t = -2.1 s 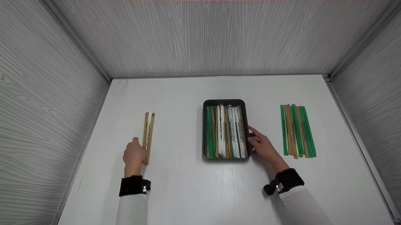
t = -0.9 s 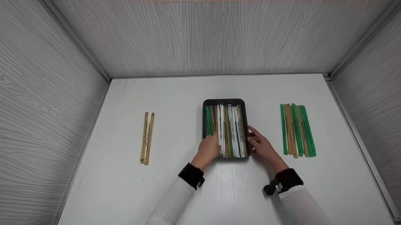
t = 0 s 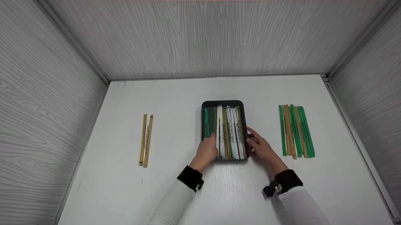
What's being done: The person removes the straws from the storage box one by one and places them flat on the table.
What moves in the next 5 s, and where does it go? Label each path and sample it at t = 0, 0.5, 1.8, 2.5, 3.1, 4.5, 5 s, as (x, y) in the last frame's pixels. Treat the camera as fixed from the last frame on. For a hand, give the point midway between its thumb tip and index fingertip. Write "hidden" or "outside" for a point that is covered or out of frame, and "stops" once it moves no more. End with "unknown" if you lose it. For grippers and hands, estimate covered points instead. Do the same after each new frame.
green wrapped straw: (215, 131) (214, 131) (184, 116) (138, 134) (138, 140) stops
left hand: (211, 139) (212, 142) (180, 125) (132, 142) (132, 148) (211, 138) (213, 144)

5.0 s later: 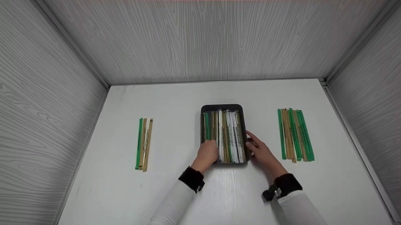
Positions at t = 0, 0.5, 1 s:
white wrapped straw: (220, 134) (218, 134) (203, 131)
left hand: (213, 148) (212, 147) (201, 143)

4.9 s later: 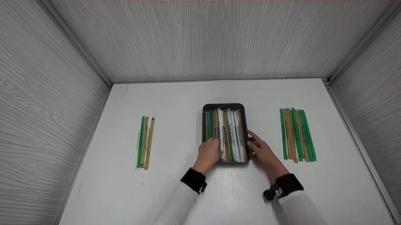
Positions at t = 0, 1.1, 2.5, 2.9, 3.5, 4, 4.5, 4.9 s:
brown wrapped straw: (217, 133) (217, 133) (154, 139) (154, 141) stops
left hand: (216, 146) (213, 143) (151, 145) (149, 148) (148, 148) (168, 139) (207, 137) (213, 141)

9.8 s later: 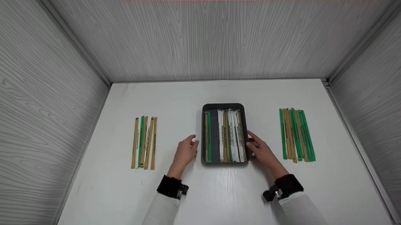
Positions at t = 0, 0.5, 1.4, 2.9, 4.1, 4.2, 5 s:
white wrapped straw: hidden hidden (235, 135) (234, 131) (264, 125) (272, 126) (280, 133)
right hand: (244, 134) (244, 133) (235, 136) (231, 139) (263, 130) (271, 131) (279, 138)

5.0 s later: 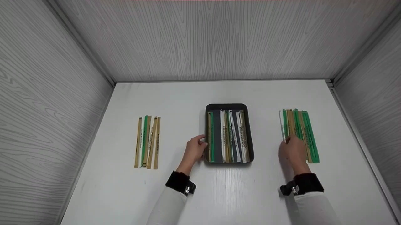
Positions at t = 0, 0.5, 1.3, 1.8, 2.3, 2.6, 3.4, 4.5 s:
white wrapped straw: (235, 136) (235, 136) (235, 136) (235, 136) (235, 134) (236, 133) (275, 122) (302, 133)
right hand: (282, 139) (283, 138) (240, 138) (233, 144) (235, 146) (235, 145) (274, 130) (301, 140)

